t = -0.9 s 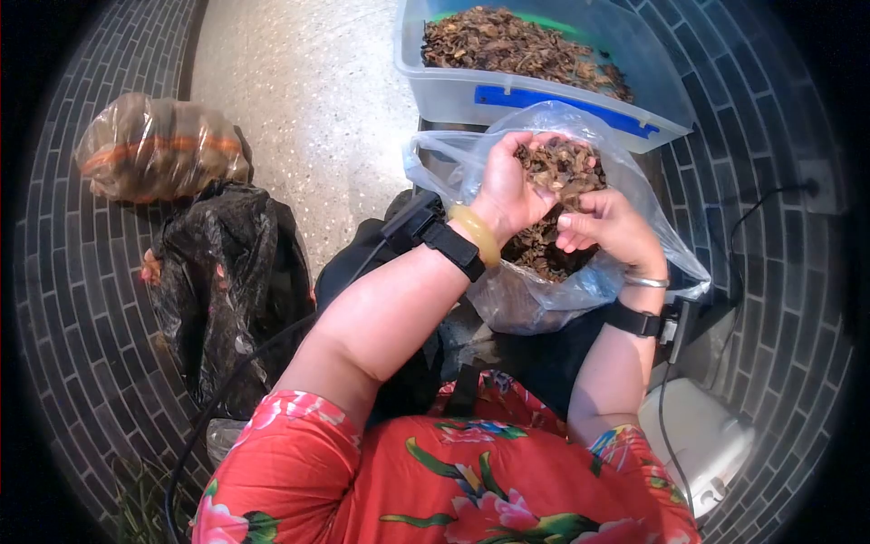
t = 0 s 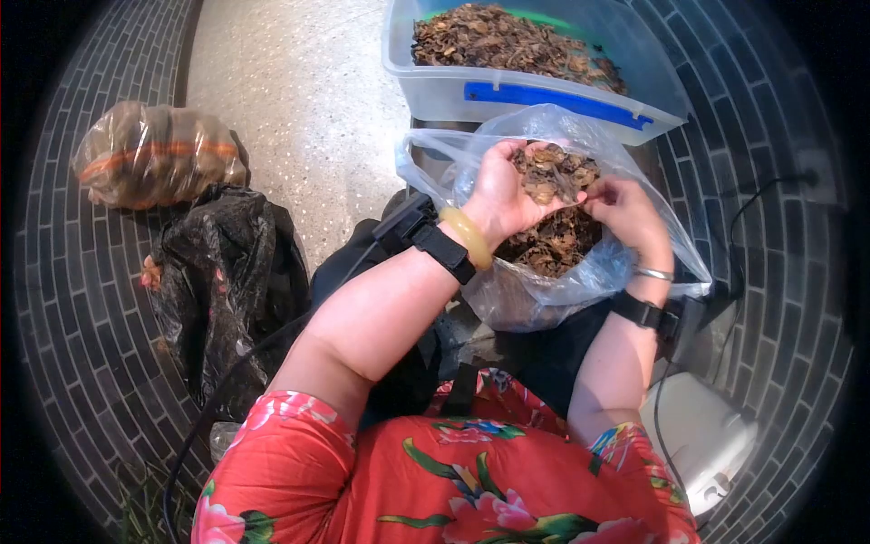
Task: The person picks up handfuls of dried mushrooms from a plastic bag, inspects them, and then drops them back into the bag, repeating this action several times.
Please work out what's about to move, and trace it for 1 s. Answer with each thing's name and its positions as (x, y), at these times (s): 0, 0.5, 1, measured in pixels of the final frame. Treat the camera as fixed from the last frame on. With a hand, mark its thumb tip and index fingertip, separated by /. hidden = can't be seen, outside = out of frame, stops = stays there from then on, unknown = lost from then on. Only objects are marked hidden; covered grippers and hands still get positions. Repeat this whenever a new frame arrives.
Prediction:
handful of dried brown mushrooms: (555, 173) (565, 204) (477, 16)
left hand: (523, 145)/(564, 144) (532, 162)/(590, 158) outside
right hand: (591, 211)/(593, 195) (566, 200)/(566, 165) (573, 197)/(581, 160)

